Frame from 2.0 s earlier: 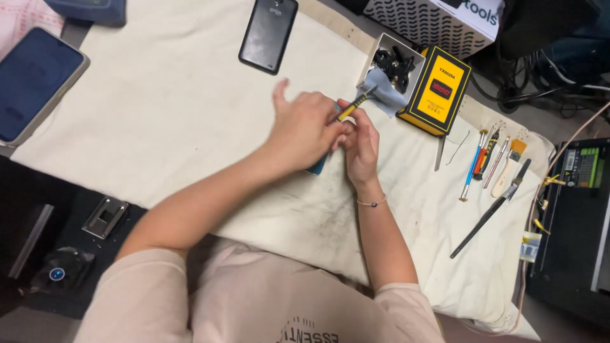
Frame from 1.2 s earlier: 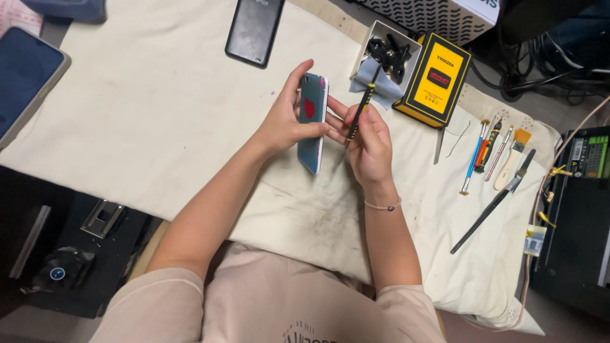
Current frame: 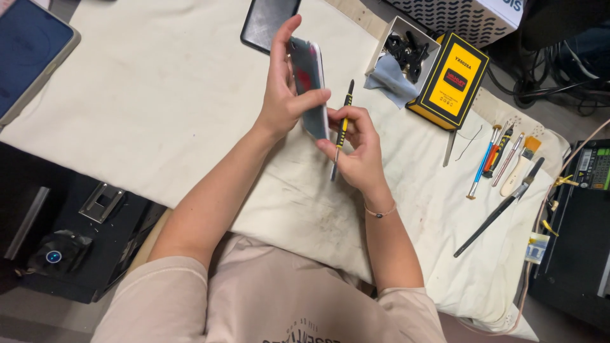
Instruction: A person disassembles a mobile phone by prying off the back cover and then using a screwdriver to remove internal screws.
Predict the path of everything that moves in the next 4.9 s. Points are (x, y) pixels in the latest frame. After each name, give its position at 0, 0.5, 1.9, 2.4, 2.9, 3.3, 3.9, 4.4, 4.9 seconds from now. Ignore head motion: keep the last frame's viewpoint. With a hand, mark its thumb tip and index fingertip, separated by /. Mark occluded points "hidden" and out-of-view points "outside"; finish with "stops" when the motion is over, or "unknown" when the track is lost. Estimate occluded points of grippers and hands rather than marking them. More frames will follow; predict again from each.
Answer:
white-bodied smartphone: (311, 91) (326, 102) (344, 115) (343, 112) (348, 111) (347, 111) (349, 114) (350, 113) (347, 107)
teal back cover with red heart: (308, 91) (322, 104) (343, 115) (342, 112) (347, 111) (345, 112) (346, 117) (347, 115) (346, 108)
black and yellow metal pry tool: (343, 129) (401, 142) (420, 144) (420, 142) (419, 136) (432, 140) (437, 145) (439, 140) (427, 147)
left hand: (329, 92)/(297, 22) (326, 130)/(339, 67) (362, 125)/(341, 70) (361, 124)/(336, 71) (364, 129)/(342, 66) (364, 127)/(345, 71) (357, 129)/(350, 82) (362, 127)/(351, 78) (363, 125)/(349, 69)
right hand: (320, 141)/(336, 117) (386, 128)/(390, 107) (395, 121)/(386, 115) (392, 116)/(382, 113) (396, 116)/(385, 114) (412, 122)/(395, 119) (397, 126)/(385, 126) stops

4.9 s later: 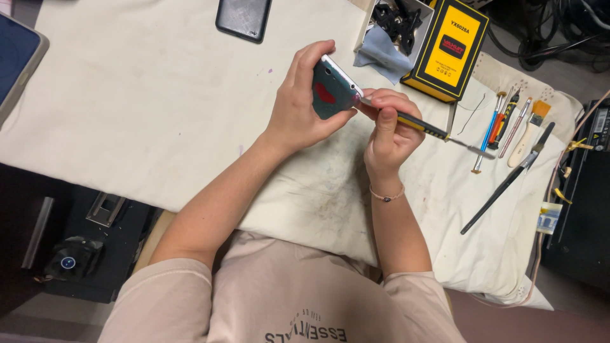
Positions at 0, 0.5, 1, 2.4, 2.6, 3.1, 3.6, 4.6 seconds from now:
white-bodied smartphone: (335, 90) (337, 85) (345, 86) (341, 82) (342, 84) (333, 74) (331, 72) (332, 63)
teal back cover with red heart: (333, 91) (337, 85) (345, 86) (341, 82) (342, 84) (333, 74) (331, 72) (332, 63)
black and yellow metal pry tool: (421, 126) (412, 121) (427, 116) (414, 104) (425, 103) (406, 88) (392, 99) (391, 103)
left hand: (354, 107)/(331, 48) (333, 122)/(323, 68) (341, 121)/(322, 69) (339, 117)/(312, 62) (344, 123)/(320, 71) (340, 114)/(321, 59) (337, 111)/(315, 54) (328, 107)/(302, 44)
right hand: (390, 107)/(377, 105) (390, 97)/(382, 94) (404, 93)/(396, 89) (395, 89)/(381, 88) (399, 86)/(384, 89) (403, 97)/(388, 95) (396, 106)/(378, 108) (396, 110)/(389, 116)

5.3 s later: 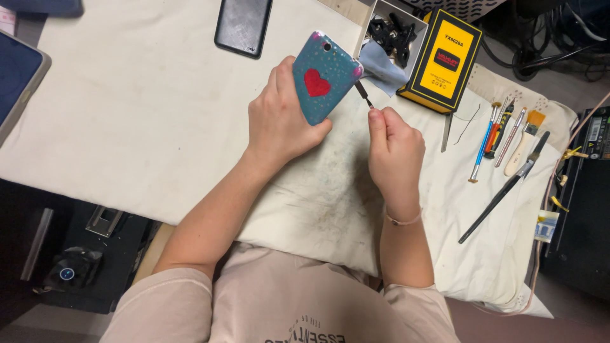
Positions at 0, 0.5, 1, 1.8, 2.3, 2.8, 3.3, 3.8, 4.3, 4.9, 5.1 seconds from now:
white-bodied smartphone: (324, 79) (316, 74) (318, 76) (308, 83) (321, 89) (297, 77) (296, 78) (287, 71) (273, 62) (270, 62) (269, 58)
teal back cover with red heart: (324, 79) (316, 74) (318, 76) (308, 83) (321, 89) (297, 77) (296, 78) (287, 71) (273, 62) (270, 62) (269, 58)
black and yellow metal pry tool: (373, 109) (353, 117) (352, 117) (335, 127) (328, 137) (332, 142) (320, 143) (322, 139) (320, 143) (317, 138) (318, 137)
left hand: (323, 120)/(293, 62) (319, 115)/(282, 57) (323, 114)/(289, 58) (304, 76)/(292, 66) (317, 85)/(301, 73) (292, 65)/(279, 66) (290, 65)/(280, 67) (316, 87)/(269, 60) (305, 75)/(257, 51) (303, 71)/(257, 51) (303, 78)/(255, 47)
right hand: (377, 111)/(386, 141) (356, 122)/(365, 146) (355, 120)/(371, 150) (339, 133)/(349, 155) (331, 141)/(347, 162) (338, 146)/(352, 168) (322, 147)/(338, 167) (327, 143)/(339, 163) (319, 145)/(335, 167) (316, 139)/(338, 161) (318, 140)/(331, 159)

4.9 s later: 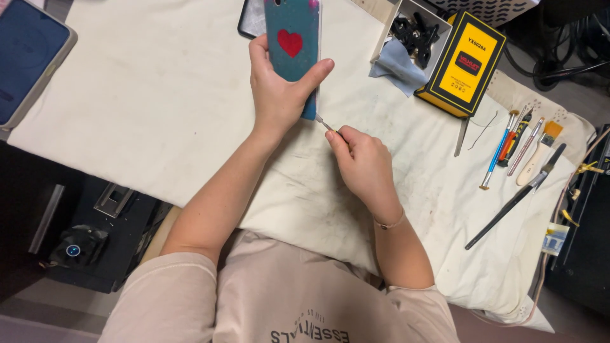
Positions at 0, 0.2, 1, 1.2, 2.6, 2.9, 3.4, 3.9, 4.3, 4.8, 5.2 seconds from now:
white-bodied smartphone: (295, 51) (294, 48) (277, 55) (274, 55) (281, 60) (271, 54) (308, 75) (364, 127) (357, 159) (336, 115) (336, 110)
teal back cover with red heart: (295, 51) (294, 48) (276, 55) (272, 56) (278, 61) (269, 55) (307, 75) (364, 127) (357, 159) (336, 115) (336, 110)
black and yellow metal pry tool: (334, 131) (335, 131) (327, 128) (326, 128) (313, 129) (319, 132) (364, 126) (454, 99) (411, 114) (399, 116) (395, 117)
left hand: (327, 62)/(282, 40) (326, 69)/(280, 36) (301, 48)/(282, 54) (294, 43)/(282, 56) (295, 47)/(291, 52) (284, 40)/(280, 43) (338, 81)/(292, 66) (313, 56)/(362, 107) (370, 129)/(370, 149) (333, 69)/(339, 99) (330, 65)/(335, 94)
right hand: (333, 133)/(353, 156) (334, 134)/(345, 154) (324, 130)/(336, 151) (324, 131)/(336, 152) (309, 133)/(321, 148) (312, 131)/(324, 150) (333, 118)/(354, 130) (413, 115)/(444, 117) (378, 127)/(404, 121) (408, 120)/(401, 155) (403, 121)/(398, 156)

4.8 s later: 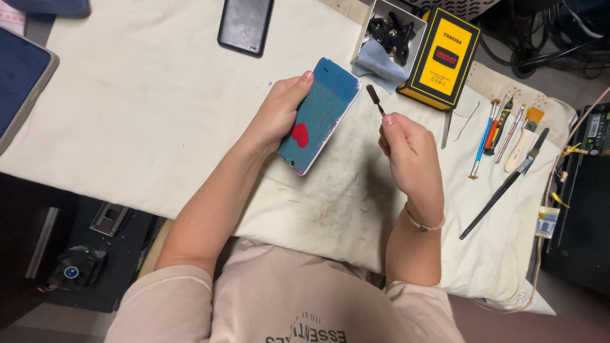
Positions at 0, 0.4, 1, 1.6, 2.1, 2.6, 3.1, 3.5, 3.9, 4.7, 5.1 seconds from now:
white-bodied smartphone: (320, 116) (321, 112) (318, 106) (307, 93) (301, 87) (292, 81) (259, 62) (263, 59) (271, 67) (191, 42) (209, 38)
teal back cover with red heart: (320, 116) (321, 112) (318, 106) (307, 93) (302, 87) (293, 82) (262, 62) (266, 59) (285, 60) outside (256, 2)
black and yellow metal pry tool: (382, 112) (378, 114) (365, 117) (338, 117) (335, 126) (317, 131) (304, 129) (291, 131) (352, 116) (314, 21) (324, 61)
left hand: (314, 72)/(322, 100) (311, 68)/(319, 95) (298, 65)/(305, 94) (285, 54)/(284, 85) (271, 48)/(284, 76) (264, 47)/(282, 69) (217, 48)/(249, 42) (219, 52)/(246, 44) (241, 43)/(256, 44) (167, 35)/(156, 32) (187, 25)/(185, 17)
right hand: (391, 116)/(387, 151) (387, 117)/(384, 152) (372, 121)/(376, 153) (341, 122)/(359, 147) (334, 129)/(360, 148) (316, 133)/(342, 151) (308, 134)/(326, 155) (297, 133)/(311, 158) (333, 112)/(346, 120) (301, 38)/(307, 36) (322, 70)/(321, 69)

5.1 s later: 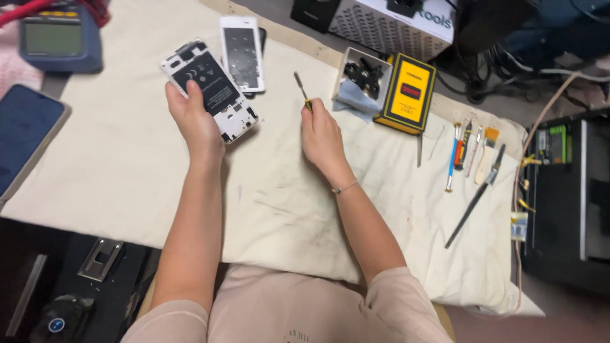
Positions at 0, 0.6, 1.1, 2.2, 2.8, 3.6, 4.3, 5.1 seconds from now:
white-bodied smartphone: (210, 91) (336, 164) (358, 188) (346, 170) (346, 170) (346, 170) (347, 162) (335, 162)
black and yellow metal pry tool: (309, 105) (486, 240) (486, 233) (477, 243) stops
black and yellow precision screwdriver: (465, 143) (465, 143) (465, 143) (490, 172) (411, 135) (384, 162) (384, 165) (374, 166)
left hand: (192, 82)/(190, 75) (347, 188)/(339, 152) (355, 228)/(375, 185) (331, 209)/(329, 132) (339, 208)/(337, 134) (327, 208)/(334, 136) (326, 207)/(340, 128) (317, 222)/(332, 138)
right hand: (307, 112)/(306, 111) (483, 245)/(497, 239) (472, 234)/(479, 231) (513, 175)/(518, 175) (414, 130)/(450, 135) (387, 154)/(390, 137) (370, 144)/(390, 137) (370, 157)/(376, 136)

